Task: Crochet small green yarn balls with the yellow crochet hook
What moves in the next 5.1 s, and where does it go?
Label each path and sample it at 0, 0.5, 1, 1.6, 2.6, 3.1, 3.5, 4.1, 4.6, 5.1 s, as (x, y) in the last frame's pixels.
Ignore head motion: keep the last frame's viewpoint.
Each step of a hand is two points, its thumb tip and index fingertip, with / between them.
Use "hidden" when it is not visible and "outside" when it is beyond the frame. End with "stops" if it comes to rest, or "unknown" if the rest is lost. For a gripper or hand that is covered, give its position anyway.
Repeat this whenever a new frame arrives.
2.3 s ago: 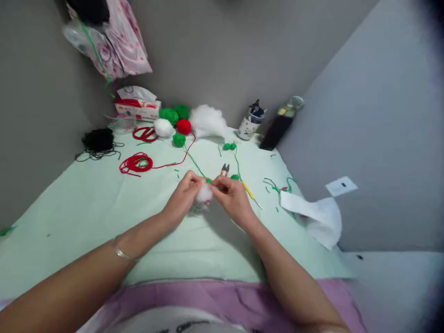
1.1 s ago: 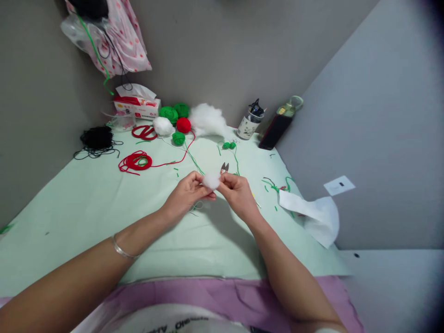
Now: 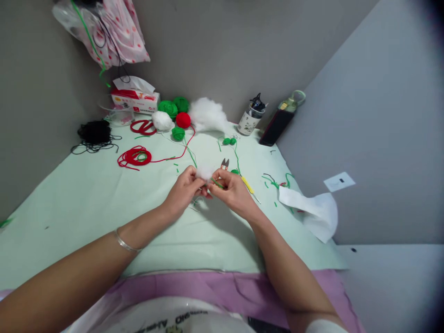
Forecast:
small green crochet piece: (210, 183) hidden hidden (205, 174) (206, 174) (209, 173) (203, 174) (209, 171) (202, 172) (206, 174)
small wad of white stuffing: (205, 172) (207, 171) (198, 172) (210, 184) (209, 189) (208, 189) (202, 189) (212, 183) (208, 183) (207, 187)
left hand: (209, 179)/(201, 178) (214, 179)/(203, 178) (201, 174)/(189, 169) (207, 184)/(199, 178) (211, 180)/(200, 177) (211, 177)/(203, 175) (206, 175)/(196, 174) (213, 179)/(204, 173) (208, 178)/(205, 173) (212, 179)/(207, 174)
right hand: (208, 186)/(214, 189) (210, 178)/(215, 187) (201, 183)/(203, 192) (209, 176)/(211, 185) (212, 182)/(214, 189) (211, 180)/(217, 187) (208, 186)/(209, 190) (211, 174)/(220, 186) (206, 176)/(214, 188) (212, 183)/(215, 189)

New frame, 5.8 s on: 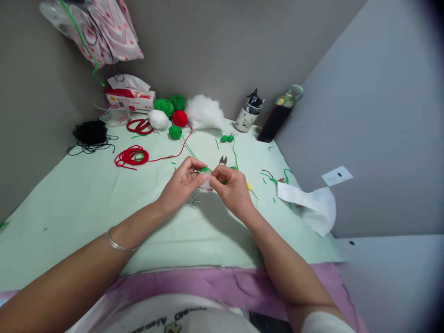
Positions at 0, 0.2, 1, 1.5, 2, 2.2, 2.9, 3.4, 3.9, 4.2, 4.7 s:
small green crochet piece: (205, 170) (202, 172) (199, 169) (205, 170) (198, 172) (187, 163) (191, 165) (194, 168) (197, 169) (198, 171) (190, 163)
small wad of white stuffing: (206, 182) (203, 185) (200, 180) (203, 183) (195, 185) (186, 174) (187, 179) (189, 175) (192, 177) (193, 178) (185, 171)
yellow crochet hook: (250, 187) (250, 187) (250, 187) (250, 187) (250, 187) (246, 184) (237, 177) (218, 197) (221, 195) (205, 197) (208, 214)
left hand: (210, 174)/(205, 169) (208, 176)/(200, 170) (203, 173)/(198, 167) (208, 172)/(200, 170) (201, 171)/(195, 167) (192, 165)/(185, 160) (196, 169)/(189, 164) (197, 171)/(192, 166) (199, 172)/(195, 170) (199, 174)/(198, 172) (192, 166)/(187, 161)
right hand: (211, 178)/(215, 186) (207, 181)/(211, 188) (204, 178)/(208, 187) (206, 177)/(211, 185) (198, 182)/(196, 188) (222, 164)/(216, 162) (235, 162)/(232, 168) (203, 183)/(196, 187) (204, 177)/(201, 182) (199, 188)/(202, 198) (196, 197)/(188, 204)

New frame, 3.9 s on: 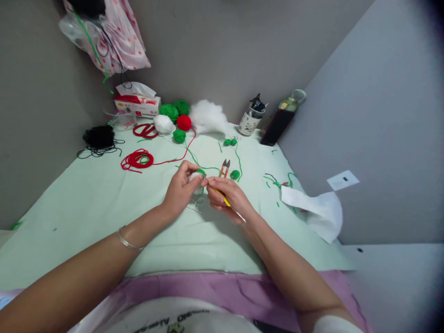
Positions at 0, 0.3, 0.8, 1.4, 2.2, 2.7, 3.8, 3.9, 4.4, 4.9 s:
small green crochet piece: (201, 172) (202, 174) (194, 166) (207, 175) (207, 174) (202, 173) (206, 175) (207, 176) (203, 173) (198, 164)
small wad of white stuffing: (196, 180) (197, 182) (189, 175) (201, 182) (205, 187) (201, 186) (204, 186) (203, 186) (198, 183) (195, 178)
yellow crochet hook: (225, 199) (210, 201) (213, 216) (220, 179) (222, 179) (224, 200) (231, 198) (231, 199) (234, 203) (235, 211)
left hand: (203, 175)/(199, 173) (203, 178)/(202, 175) (196, 169)/(192, 165) (212, 186)/(209, 173) (211, 178)/(210, 173) (205, 177)/(199, 172) (210, 178)/(207, 175) (207, 177)/(207, 175) (202, 178)/(204, 173) (197, 166)/(196, 163)
right hand: (208, 181)/(205, 186) (203, 191)/(205, 201) (200, 200)/(193, 207) (205, 176)/(215, 181) (209, 174)/(215, 180) (208, 183)/(203, 193) (213, 183)/(212, 191) (210, 185)/(211, 196) (210, 183)/(208, 195) (211, 195)/(200, 204)

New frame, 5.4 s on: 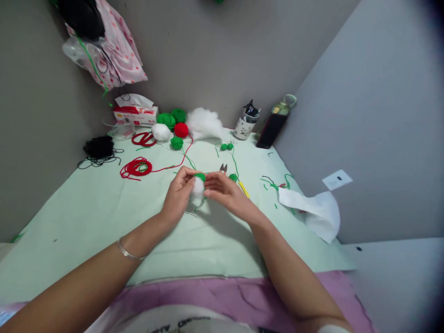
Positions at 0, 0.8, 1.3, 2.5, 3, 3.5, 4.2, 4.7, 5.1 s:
small wad of white stuffing: (198, 190) (204, 192) (212, 190) (208, 194) (204, 192) (202, 195) (205, 194) (203, 186) (203, 188)
left hand: (198, 178)/(198, 177) (203, 182)/(198, 178) (210, 184)/(200, 185) (211, 184)/(205, 181) (206, 183)/(203, 182) (206, 185)/(202, 183) (209, 186)/(202, 183) (203, 179)/(196, 178) (205, 180)/(197, 179)
right hand: (205, 190)/(206, 179) (204, 184)/(214, 198) (212, 183)/(217, 190) (211, 185)/(217, 196) (208, 188)/(214, 194) (208, 191)/(211, 197) (208, 189)/(211, 197) (212, 182)/(216, 189) (208, 185)/(209, 185)

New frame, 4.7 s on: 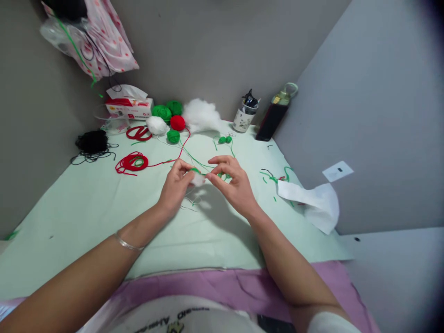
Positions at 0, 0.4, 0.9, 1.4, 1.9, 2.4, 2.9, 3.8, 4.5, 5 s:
small green crochet piece: (196, 171) (198, 171) (204, 174) (199, 175) (205, 175) (200, 176) (200, 178) (200, 181) (203, 182) (200, 176)
left hand: (199, 172)/(192, 171) (200, 173)/(192, 172) (205, 174)/(199, 175) (202, 176)/(194, 174) (207, 178)/(197, 176) (203, 177)/(194, 175) (207, 175)/(196, 176) (203, 177)/(194, 176) (205, 180)/(196, 177) (206, 178)/(198, 176)
right hand: (207, 175)/(212, 182) (204, 178)/(205, 178) (203, 180)/(211, 189) (201, 184)/(205, 193) (204, 177)/(209, 184) (199, 188)/(200, 193) (205, 178)/(210, 183) (208, 173)/(213, 181) (197, 176)/(210, 188) (204, 179)/(210, 187)

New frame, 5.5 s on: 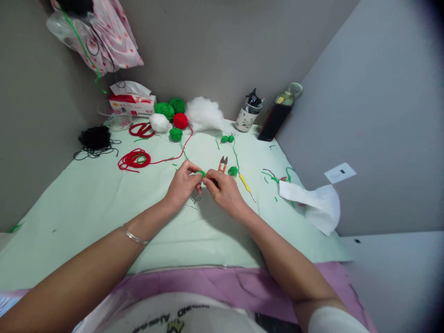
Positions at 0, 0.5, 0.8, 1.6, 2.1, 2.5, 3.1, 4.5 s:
small wad of white stuffing: (202, 181) (203, 177) (204, 183) (209, 183) (206, 183) (203, 184) (205, 173) (195, 173)
yellow crochet hook: (245, 183) (245, 183) (245, 183) (245, 183) (245, 183) (245, 183) (245, 183) (241, 175)
right hand: (204, 180)/(207, 189) (206, 174)/(214, 184) (206, 177)/(211, 187) (207, 175)/(212, 184) (203, 176)/(211, 185) (207, 182)/(207, 188) (203, 169)/(213, 180) (243, 179)/(240, 178)

